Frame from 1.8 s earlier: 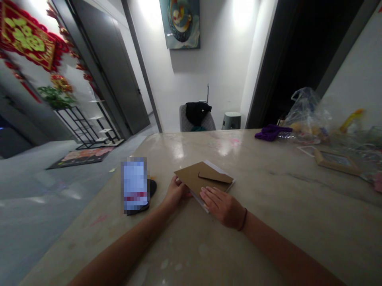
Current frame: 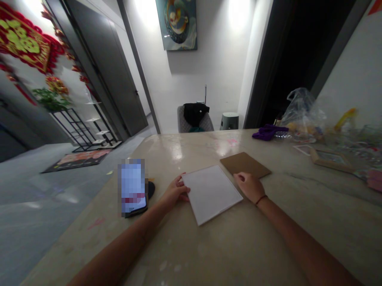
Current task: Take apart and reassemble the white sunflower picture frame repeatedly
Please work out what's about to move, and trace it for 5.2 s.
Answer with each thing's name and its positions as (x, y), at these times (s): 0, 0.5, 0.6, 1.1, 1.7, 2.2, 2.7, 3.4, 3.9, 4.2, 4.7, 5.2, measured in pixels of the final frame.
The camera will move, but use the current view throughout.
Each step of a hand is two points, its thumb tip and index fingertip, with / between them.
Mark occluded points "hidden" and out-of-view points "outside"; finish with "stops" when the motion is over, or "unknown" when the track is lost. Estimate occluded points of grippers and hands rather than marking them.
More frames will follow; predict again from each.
left hand: (190, 190)/(188, 174) (195, 190)/(193, 177) (200, 197)/(199, 183) (201, 198)/(200, 184) (199, 196)/(197, 183) (199, 196)/(197, 183) (201, 196)/(199, 182) (200, 197)/(199, 183) (200, 196)/(201, 185) (200, 196)/(201, 185) (200, 196)/(200, 184) (191, 185)/(191, 176)
right hand: (236, 175)/(235, 178) (231, 183)/(226, 177) (228, 182)/(225, 178) (220, 207)/(219, 181) (217, 206)/(218, 180) (217, 188)/(218, 175) (209, 195)/(214, 174) (218, 177)/(218, 171) (228, 210)/(222, 177) (231, 210)/(221, 181) (231, 170)/(231, 161) (231, 176)/(230, 171)

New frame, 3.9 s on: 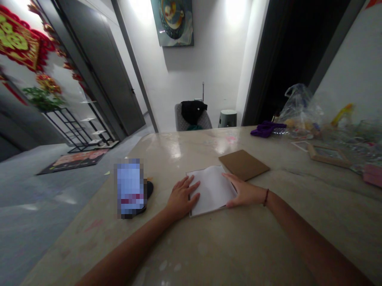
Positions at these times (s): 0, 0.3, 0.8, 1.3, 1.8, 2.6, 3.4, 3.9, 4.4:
sunflower print: (211, 189) (211, 189) (213, 187) (215, 186) (217, 174) (211, 182) (203, 174) (223, 159) (210, 168)
left hand: (199, 195)/(200, 184) (199, 195)/(200, 183) (199, 195)/(199, 182) (190, 183)/(189, 175) (200, 188)/(203, 189) (187, 178)/(185, 179) (188, 181)/(188, 186) (196, 185)/(197, 186) (196, 186)/(197, 188)
right hand: (227, 207)/(221, 175) (230, 208)/(220, 179) (230, 168)/(230, 159) (230, 174)/(228, 169) (234, 167)/(232, 160) (225, 173)/(223, 168) (220, 191)/(207, 177) (228, 173)/(224, 166) (220, 177)/(218, 172)

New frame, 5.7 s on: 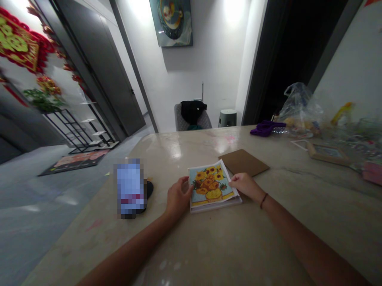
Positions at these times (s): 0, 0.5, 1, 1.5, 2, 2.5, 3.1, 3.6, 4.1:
brown backing board with stand: (244, 164) (244, 164) (244, 164) (245, 162) (239, 150) (214, 165) (218, 173) (207, 186) (204, 187)
white picture frame: (214, 193) (214, 193) (214, 193) (214, 193) (214, 193) (214, 193) (214, 193) (214, 193) (205, 190)
right hand: (230, 185)/(231, 186) (230, 186)/(223, 177) (226, 182)/(221, 178) (239, 177)/(244, 168) (257, 158)/(253, 156) (240, 168)/(236, 166) (235, 169)/(235, 163) (223, 178)/(222, 167) (215, 187)/(217, 174)

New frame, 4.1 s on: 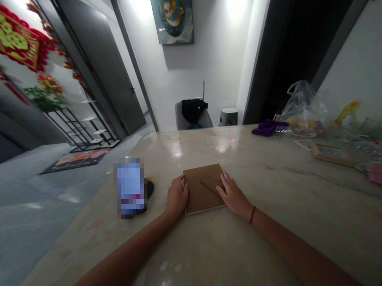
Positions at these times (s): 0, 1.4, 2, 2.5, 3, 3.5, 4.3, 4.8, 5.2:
brown backing board with stand: (205, 188) (211, 174) (207, 170) (206, 166) (206, 165) (206, 164) (208, 171) hidden hidden
white picture frame: (207, 191) (211, 176) (207, 171) (206, 168) (207, 168) (206, 166) (210, 160) (204, 173) (204, 171)
left hand: (185, 184)/(185, 176) (199, 191)/(196, 181) (193, 189)/(196, 182) (191, 188)/(193, 178) (180, 185)/(182, 167) (195, 188)/(195, 183) (192, 182)/(194, 174) (190, 181)/(182, 170) (188, 181)/(186, 172)
right hand: (217, 187)/(218, 174) (222, 183)/(224, 178) (224, 184)/(219, 181) (227, 182)/(223, 174) (236, 182)/(232, 162) (227, 172)/(227, 169) (228, 181)/(221, 167) (216, 192)/(214, 179) (221, 185)/(222, 180)

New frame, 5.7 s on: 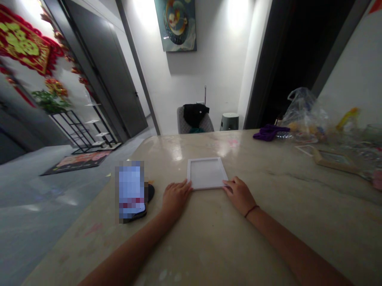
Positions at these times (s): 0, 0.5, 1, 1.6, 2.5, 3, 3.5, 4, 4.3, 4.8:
brown backing board with stand: hidden hidden hidden hidden hidden hidden hidden (203, 170) (204, 171) (210, 176)
white picture frame: (207, 173) (207, 173) (207, 173) (210, 172) (203, 166) (207, 168) (209, 173) (203, 173) (204, 173) (210, 179)
sunflower print: (207, 173) (207, 173) (207, 173) (210, 172) (203, 166) (207, 168) (209, 173) hidden hidden hidden
left hand: (191, 190)/(192, 185) (189, 186)/(185, 189) (181, 179)/(183, 202) (195, 191)/(193, 183) (191, 190)/(189, 173) (185, 187)/(192, 174) (185, 188)/(190, 180) (194, 185)/(197, 180) (195, 186)/(202, 183) (186, 180)/(193, 183)
right hand: (225, 187)/(223, 183) (226, 183)/(231, 189) (236, 169)/(239, 190) (229, 177)/(228, 176) (222, 188)/(223, 182) (222, 200)/(215, 188) (225, 195)/(214, 186) (215, 187)/(217, 188) (217, 186)/(226, 188) (230, 179)/(233, 175)

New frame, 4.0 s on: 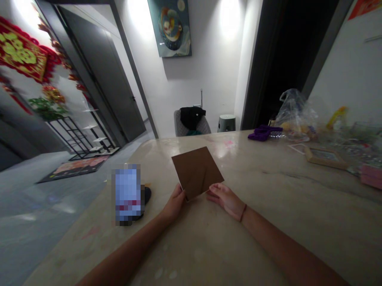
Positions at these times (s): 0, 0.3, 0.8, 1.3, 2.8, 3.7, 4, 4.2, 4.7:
brown backing board with stand: (198, 172) (199, 172) (205, 177) (203, 173) (204, 180) (205, 182) (206, 183) stops
white picture frame: (198, 174) (199, 174) (205, 180) (203, 175) (205, 183) (206, 188) stops
left hand: (189, 186)/(192, 181) (190, 187)/(197, 184) (182, 181)/(189, 184) unknown
right hand: (210, 187)/(212, 188) (212, 186)/(221, 188) (224, 179)/(228, 175) (218, 187)/(220, 167) (215, 184)/(218, 174) (215, 183)/(216, 176) (215, 184)/(217, 176) (214, 185)/(216, 177) (214, 188)/(215, 181)

